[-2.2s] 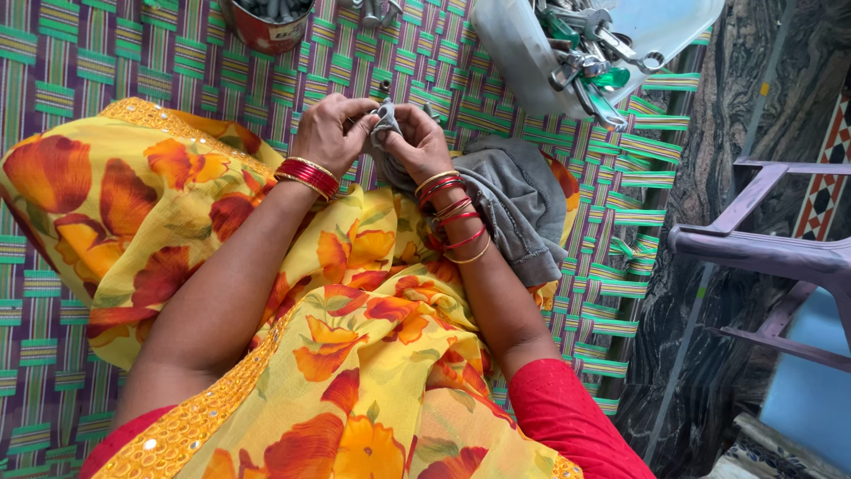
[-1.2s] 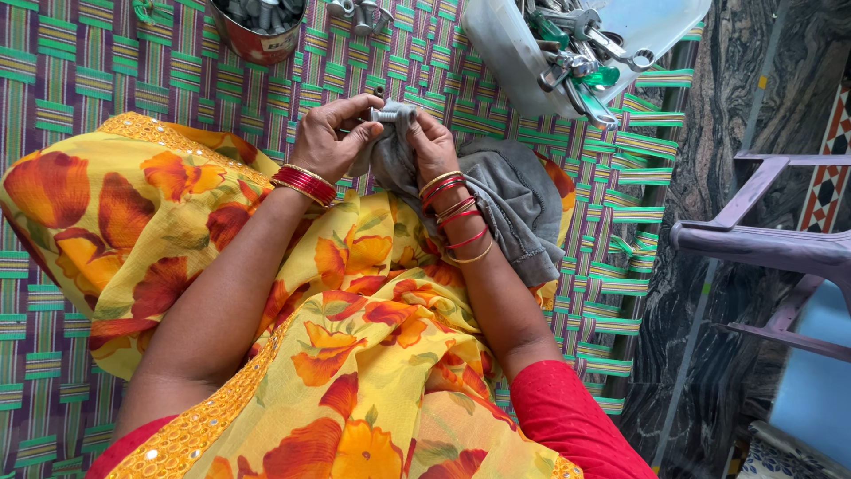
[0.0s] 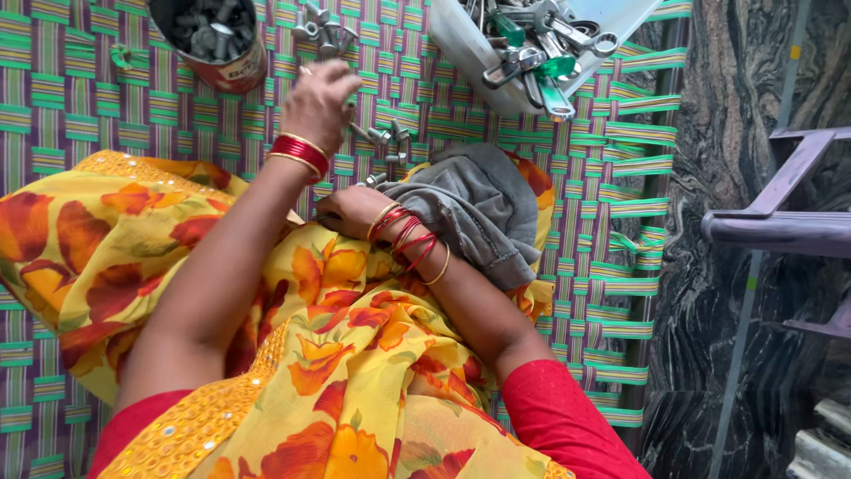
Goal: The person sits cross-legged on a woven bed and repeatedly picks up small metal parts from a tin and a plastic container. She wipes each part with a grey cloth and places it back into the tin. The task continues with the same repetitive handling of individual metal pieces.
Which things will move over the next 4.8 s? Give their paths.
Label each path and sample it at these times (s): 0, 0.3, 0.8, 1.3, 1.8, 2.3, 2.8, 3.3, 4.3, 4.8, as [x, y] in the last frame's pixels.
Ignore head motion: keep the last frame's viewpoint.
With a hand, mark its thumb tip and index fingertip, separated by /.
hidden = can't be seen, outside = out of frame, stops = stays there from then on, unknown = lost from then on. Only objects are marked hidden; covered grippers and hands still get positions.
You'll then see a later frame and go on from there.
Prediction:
grey cloth: [465, 210] [465, 214] [468, 201] [472, 199] [474, 195] [473, 197] [475, 199] [479, 200] stops
small metal nut: hidden hidden [312, 130] [346, 141] [355, 138] [348, 138] [349, 140] stops
left hand: [346, 105]/[355, 85] [347, 108]/[353, 108] [299, 136]/[314, 127] [337, 152]/[346, 140] [345, 146]/[353, 136] [340, 142]/[345, 134] [342, 142]/[343, 134] [351, 152]/[351, 140] [349, 145]/[346, 130] [350, 153]/[345, 139]
right hand: [323, 222]/[325, 217] [318, 220]/[314, 214] [351, 140]/[346, 139] [352, 139]/[357, 133] [364, 135]/[368, 129] [355, 143]/[350, 134] [355, 148]/[354, 139] [360, 151]/[359, 144] [362, 152]/[357, 140] [376, 132]/[373, 127]

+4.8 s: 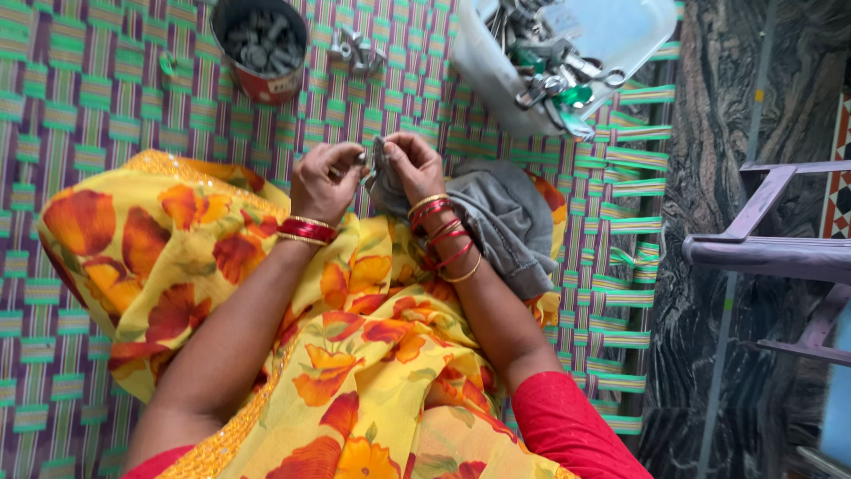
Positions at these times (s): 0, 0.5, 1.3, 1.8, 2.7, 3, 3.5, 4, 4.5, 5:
small metal nut: [362, 158] hidden hidden [357, 140] [366, 152] [369, 147] [377, 160] [381, 164] [374, 149] [374, 141]
left hand: [363, 166]/[359, 152] [365, 168]/[363, 161] [355, 165]/[351, 148] [354, 157]/[356, 142] [371, 161]/[363, 151] [379, 161]/[370, 153] [387, 169]/[382, 157] [393, 173]/[384, 159] [380, 159]/[368, 149] [370, 153]/[369, 140]
right hand: [388, 147]/[385, 142] [368, 155]/[367, 153] [363, 157]/[373, 150] [362, 142]/[359, 145] [371, 152]/[369, 153] [374, 152]/[373, 145] [382, 149]/[377, 144] [386, 149]/[383, 143] [381, 140]/[379, 139] [376, 135]/[373, 133]

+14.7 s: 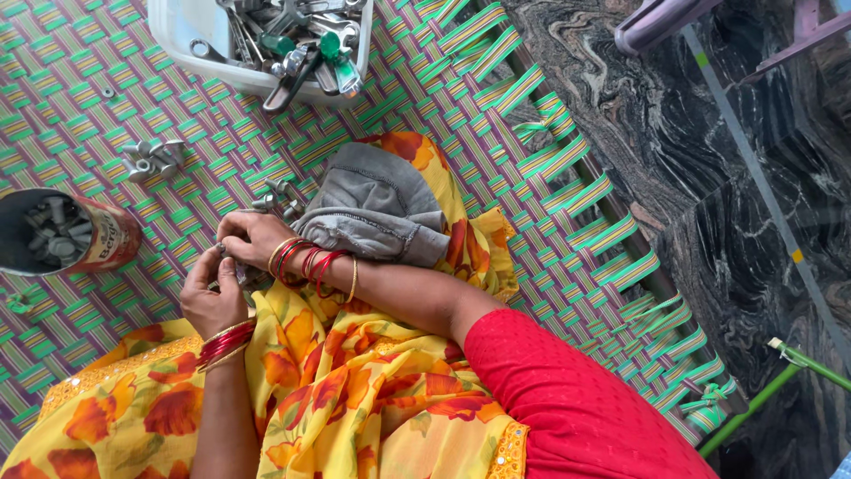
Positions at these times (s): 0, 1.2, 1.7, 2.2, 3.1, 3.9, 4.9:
grey cloth: [366, 209] [349, 201] [353, 200] [343, 199] [339, 202] [328, 180] [325, 180]
left hand: [226, 259]/[218, 248] [204, 255]/[166, 233] [204, 253]/[164, 234] [205, 250]/[171, 232] [202, 253]/[164, 235] [188, 230]/[163, 205] [185, 227]/[172, 209]
right hand: [223, 242]/[222, 238] [195, 243]/[199, 238] [200, 231]/[202, 229] [191, 248]/[194, 238] [191, 231]/[186, 231] [173, 240]/[175, 241] [162, 238]/[166, 245]

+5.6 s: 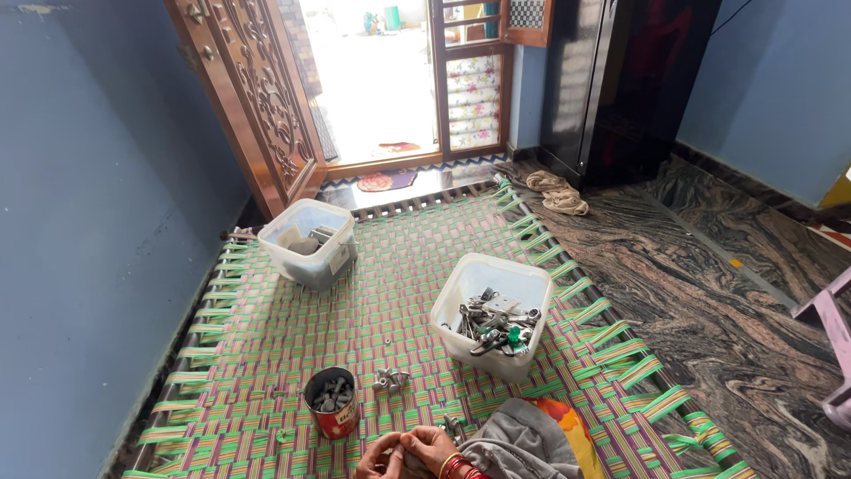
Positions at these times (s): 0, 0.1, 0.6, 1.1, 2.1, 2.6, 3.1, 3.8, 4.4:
grey cloth: [516, 443] [516, 440] [421, 349] [398, 396] [369, 374] [377, 344] [360, 324] [361, 311] [350, 305]
small metal nut: hidden hidden [384, 275] [394, 279] [363, 262] [353, 273] [333, 225] [354, 224] [338, 216]
left hand: [400, 446]/[398, 435] [399, 436]/[395, 425] [381, 286]/[376, 257] [387, 287]/[375, 263] [354, 269]/[339, 252] [375, 290]/[339, 256] [354, 247]/[315, 194] [349, 227]/[332, 189] [340, 214]/[315, 181]
right hand: [401, 432]/[399, 443] [403, 430]/[400, 438] [422, 287]/[430, 272] [419, 255]/[437, 242] [376, 254]/[382, 237] [389, 265]/[387, 267] [375, 221]/[374, 217] [377, 205]/[385, 200] [369, 212]/[374, 215]

